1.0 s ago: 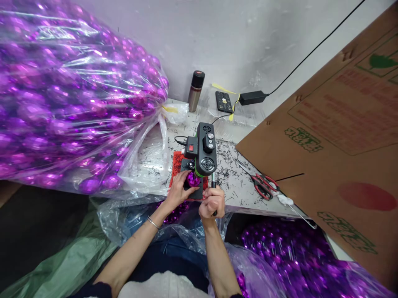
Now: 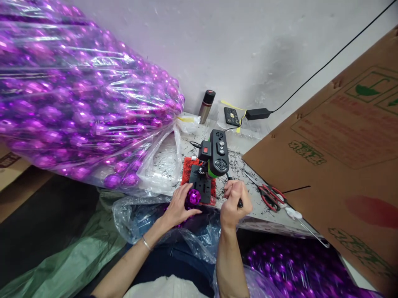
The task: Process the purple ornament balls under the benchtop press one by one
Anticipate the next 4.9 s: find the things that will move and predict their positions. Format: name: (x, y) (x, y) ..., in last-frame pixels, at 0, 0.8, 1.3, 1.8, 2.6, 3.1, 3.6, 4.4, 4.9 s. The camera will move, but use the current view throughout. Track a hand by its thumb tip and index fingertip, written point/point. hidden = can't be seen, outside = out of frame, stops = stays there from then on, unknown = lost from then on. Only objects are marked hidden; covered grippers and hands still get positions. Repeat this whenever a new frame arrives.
purple ornament ball: hidden hidden (172, 153) (194, 178) (202, 184) (202, 185) (202, 185) (187, 202) hidden
black press lever handle: (236, 195) (228, 200) (229, 200) (237, 195) (232, 201) (225, 204) (224, 204) (231, 201) (229, 202)
left hand: (197, 203)/(193, 183) (157, 145)/(158, 141) (175, 152)/(173, 148) (197, 181)/(193, 172) (204, 191)/(199, 177) (204, 191)/(199, 178) (204, 192)/(199, 178) (175, 176)/(175, 167) (151, 151)/(152, 144)
right hand: (235, 184)/(224, 197) (228, 194)/(217, 203) (228, 193)/(218, 202) (235, 184)/(224, 197) (228, 193)/(219, 202) (226, 202)/(213, 204) (224, 204)/(213, 206) (230, 192)/(219, 202) (228, 195)/(217, 203)

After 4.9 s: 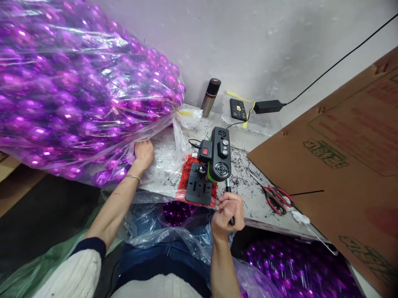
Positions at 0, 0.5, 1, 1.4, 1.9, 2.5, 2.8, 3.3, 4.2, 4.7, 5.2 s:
purple ornament ball: hidden hidden (178, 172) (184, 184) (190, 188) (188, 209) (188, 196) (198, 177) stops
black press lever handle: (231, 210) (230, 209) (233, 209) (235, 209) (233, 210) (237, 202) stops
left hand: (149, 148)/(151, 140) (159, 138)/(156, 138) (175, 168)/(179, 166) (181, 179)/(187, 181) (196, 195)/(188, 178) (188, 211)/(190, 200) (191, 202)/(188, 187) (202, 186)/(196, 169) stops
right hand: (230, 202)/(217, 210) (229, 202)/(217, 210) (231, 200)/(218, 209) (232, 199)/(221, 208) (231, 200)/(219, 208) (226, 210)/(241, 200) (230, 222)/(250, 216) (230, 205)/(226, 199) stops

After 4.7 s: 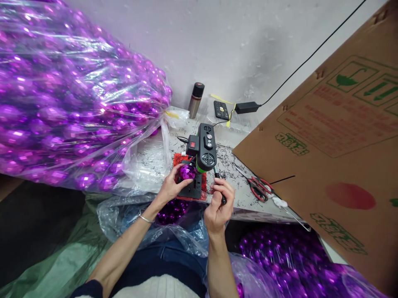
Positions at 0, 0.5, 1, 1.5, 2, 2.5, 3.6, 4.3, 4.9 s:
purple ornament ball: (188, 171) (188, 172) (188, 172) (188, 172) (188, 172) (188, 171) (197, 232) hidden hidden
left hand: (192, 179)/(186, 165) (192, 180)/(186, 165) (192, 180)/(185, 166) (192, 180)/(186, 166) (192, 179)/(186, 165) (192, 179)/(186, 164) (193, 230)/(201, 235) (153, 176)/(152, 173) (162, 134)/(159, 127)
right hand: (216, 192)/(212, 187) (215, 193)/(212, 188) (215, 193)/(212, 188) (215, 193)/(213, 188) (215, 193)/(212, 188) (216, 193)/(213, 188) (185, 238)/(203, 223) unknown

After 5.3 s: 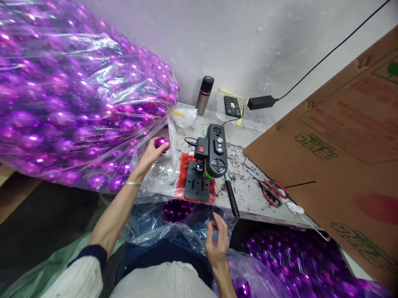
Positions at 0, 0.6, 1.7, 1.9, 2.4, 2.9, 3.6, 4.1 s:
purple ornament ball: (162, 145) (177, 186) (200, 181) (201, 181) (201, 182) (201, 182) hidden hidden
black press lever handle: (232, 199) (232, 199) (232, 199) (233, 200) (222, 205) (221, 205) (228, 205) (227, 206)
left hand: (168, 144)/(162, 139) (177, 186)/(177, 180) (203, 189)/(199, 173) (204, 189)/(199, 173) (205, 191)/(200, 175) (208, 192)/(202, 174) (154, 147)/(156, 139) (158, 137)/(154, 132)
right hand: (211, 225)/(214, 214) (214, 224)/(221, 215) (225, 217)/(242, 207) (221, 208)/(233, 192) (222, 207)/(211, 207) (222, 205)/(212, 209) (227, 198)/(216, 207) (226, 199)/(215, 208)

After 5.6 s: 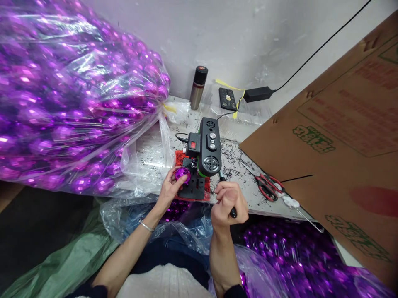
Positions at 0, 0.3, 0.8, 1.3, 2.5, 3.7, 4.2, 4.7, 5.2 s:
purple ornament ball: (183, 175) (183, 174) (191, 178) (196, 180) (195, 179) hidden hidden hidden hidden
black press lever handle: (229, 202) (230, 201) (229, 202) (229, 205) (214, 202) (223, 201) (222, 203) stops
large clear bag of purple balls: (73, 99) (73, 99) (73, 99) (73, 99) (73, 99) outside outside outside outside
left hand: (187, 175)/(181, 167) (181, 171)/(179, 166) (194, 186)/(187, 171) (199, 187)/(194, 173) (196, 185)/(192, 171) (26, 165)/outside (82, 129)/(85, 128) (92, 102)/(51, 75) (109, 81)/(100, 76)
right hand: (227, 189)/(214, 202) (227, 187)/(215, 201) (226, 190)/(214, 201) (224, 193)/(213, 203) (216, 206)/(204, 204) (223, 196)/(211, 203) (226, 196)/(211, 205) (223, 197)/(210, 206) (222, 198)/(209, 206)

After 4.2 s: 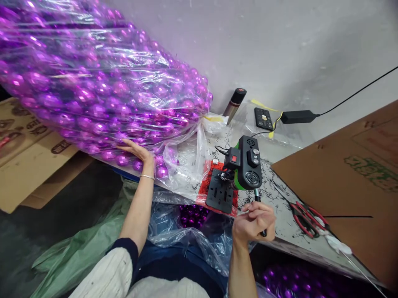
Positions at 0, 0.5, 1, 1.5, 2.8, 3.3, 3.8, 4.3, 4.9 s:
purple ornament ball: hidden hidden hidden hidden (193, 168) (218, 189) (224, 190) stops
black press lever handle: (261, 219) (261, 221) (260, 222) (257, 221) (265, 221) (270, 219) (264, 221) (252, 221) (257, 220)
large clear bag of purple balls: (106, 89) (98, 80) (107, 83) (103, 80) (151, 108) stops
left hand: (140, 129)/(139, 129) (158, 111)/(138, 90) (172, 97)/(162, 92) (188, 129)/(186, 127) (188, 165)/(192, 167) (220, 196)/(214, 181) (225, 197)/(223, 182) stops
right hand: (268, 213)/(248, 219) (263, 214)/(246, 220) (262, 214)/(245, 220) (259, 214)/(244, 219) (266, 212)/(248, 217) (267, 208)/(253, 217) (261, 211)/(248, 218) (252, 220)/(237, 218) (257, 213)/(243, 219)

